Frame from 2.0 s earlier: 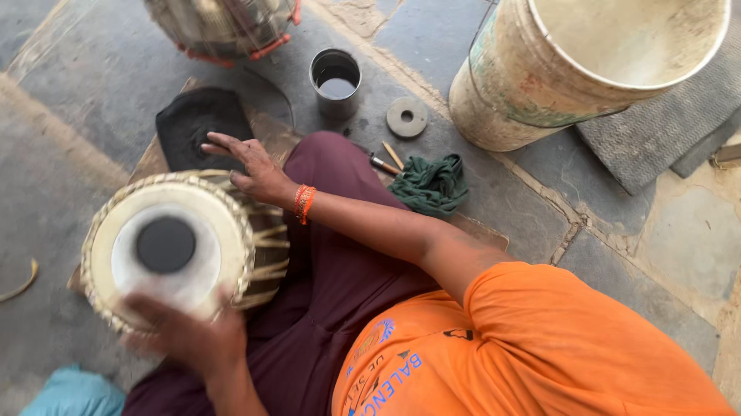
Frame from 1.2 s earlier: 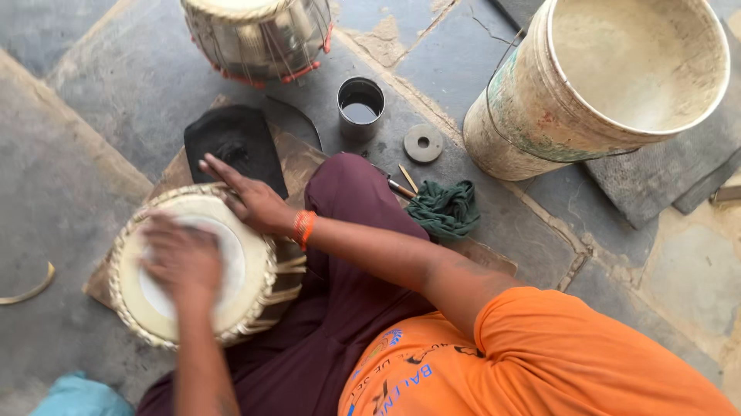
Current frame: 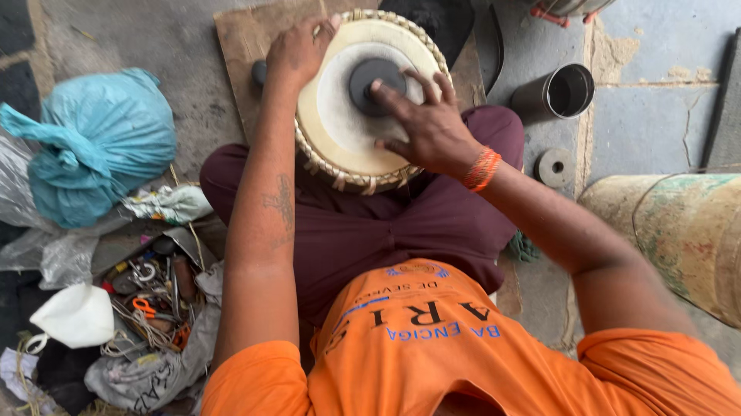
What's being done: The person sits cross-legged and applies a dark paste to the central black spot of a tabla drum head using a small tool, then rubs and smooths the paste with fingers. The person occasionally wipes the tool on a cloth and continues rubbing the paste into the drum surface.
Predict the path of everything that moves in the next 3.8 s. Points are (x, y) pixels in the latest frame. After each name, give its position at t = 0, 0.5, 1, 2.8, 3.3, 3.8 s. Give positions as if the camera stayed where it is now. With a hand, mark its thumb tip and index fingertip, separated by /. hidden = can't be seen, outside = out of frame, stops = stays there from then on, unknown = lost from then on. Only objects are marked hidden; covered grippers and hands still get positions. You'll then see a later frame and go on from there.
left hand: (336, 28)/(322, 25) (341, 30)/(331, 22) (339, 36)/(337, 34) unknown
right hand: (389, 150)/(388, 90) (376, 165)/(380, 101) (365, 137)/(380, 71) (367, 156)/(375, 89) (370, 154)/(379, 87) (367, 168)/(374, 112)

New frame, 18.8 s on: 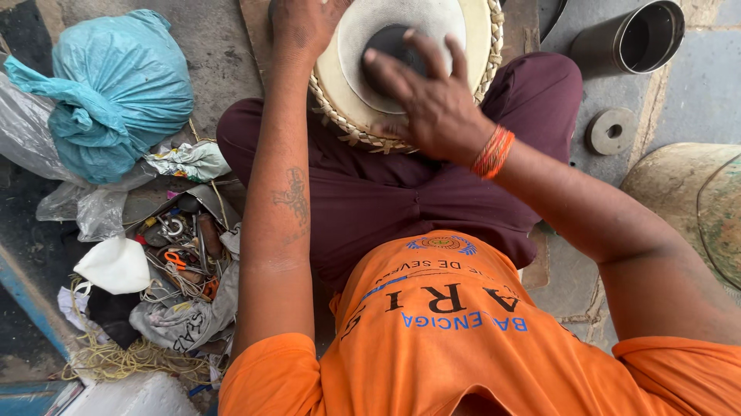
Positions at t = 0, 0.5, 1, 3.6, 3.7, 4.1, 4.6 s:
tabla drum with cream head and black centre spot: (401, 65) (404, 63) (399, 70) (407, 65) (407, 68) (411, 56) (409, 51)
right hand: (377, 133)/(376, 51) (386, 158)/(385, 82) (399, 118)/(419, 49) (383, 115)/(401, 43) (403, 106)/(424, 31) (404, 131)/(418, 80) (478, 15)/outside

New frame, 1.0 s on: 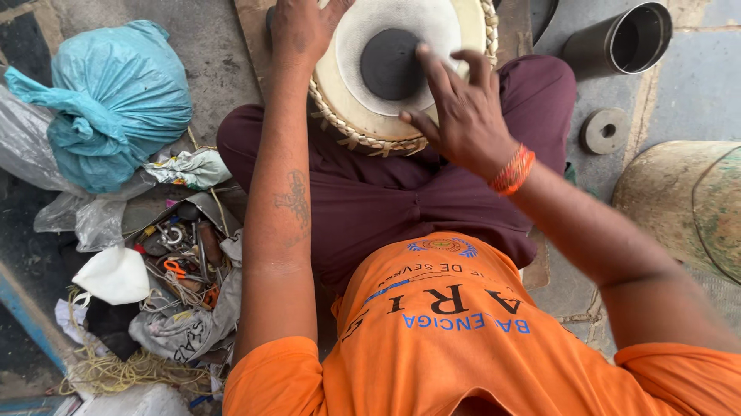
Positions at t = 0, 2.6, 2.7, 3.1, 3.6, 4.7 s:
tabla drum with cream head and black centre spot: (396, 69) (404, 64) (404, 68) (407, 56) (406, 52) (411, 60)
right hand: (397, 116)/(415, 48) (382, 113)/(397, 43) (400, 104)/(420, 31) (402, 129)/(415, 78) (471, 16)/outside (396, 113)/(401, 42)

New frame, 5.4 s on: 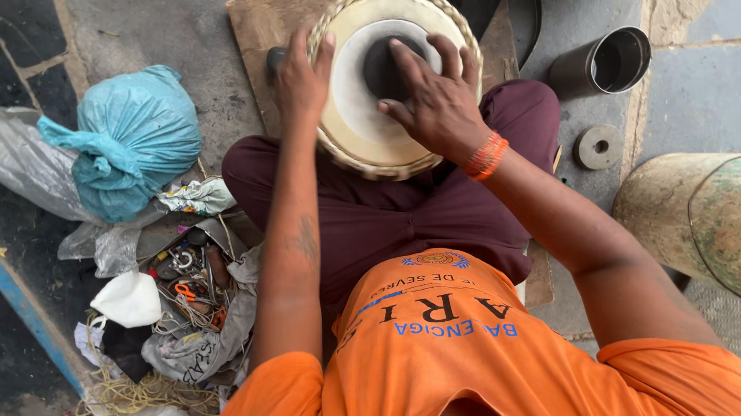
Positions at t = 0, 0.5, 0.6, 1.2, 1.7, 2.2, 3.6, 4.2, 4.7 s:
tabla drum with cream head and black centre spot: (394, 79) (385, 84) (387, 76) (390, 79) (388, 76) (385, 75) (385, 76) (376, 79) (378, 69)
left hand: (330, 41)/(309, 34) (340, 26)/(324, 3) (342, 23)/(329, 16) (344, 24)/(328, 9) (327, 48)/(303, 49) (342, 41)/(321, 23) (329, 42)/(311, 34) (322, 53)/(264, 29) (324, 23)/(295, 20)
right hand: (382, 108)/(397, 43) (383, 150)/(380, 86) (376, 152)/(373, 85) (368, 113)/(381, 38) (402, 111)/(404, 56) (373, 136)/(372, 69) (364, 113)/(366, 47) (421, 88)/(428, 32) (386, 155)/(375, 88)

